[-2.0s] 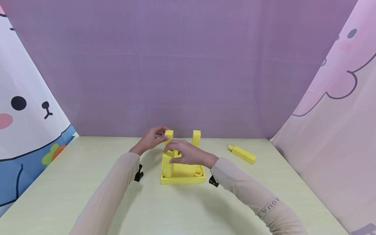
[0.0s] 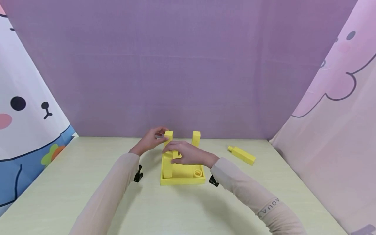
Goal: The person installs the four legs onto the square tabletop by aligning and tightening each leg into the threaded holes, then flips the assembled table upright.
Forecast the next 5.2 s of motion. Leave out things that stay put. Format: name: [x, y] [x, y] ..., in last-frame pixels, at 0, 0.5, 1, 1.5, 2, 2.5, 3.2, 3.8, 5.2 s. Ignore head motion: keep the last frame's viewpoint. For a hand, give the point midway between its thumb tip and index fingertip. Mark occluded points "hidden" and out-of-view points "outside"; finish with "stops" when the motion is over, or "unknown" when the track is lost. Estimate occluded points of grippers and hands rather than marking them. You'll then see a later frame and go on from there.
right hand: [165, 159] [165, 159] [164, 159] [164, 158] [164, 158] [164, 158] [168, 154] [179, 154] unknown

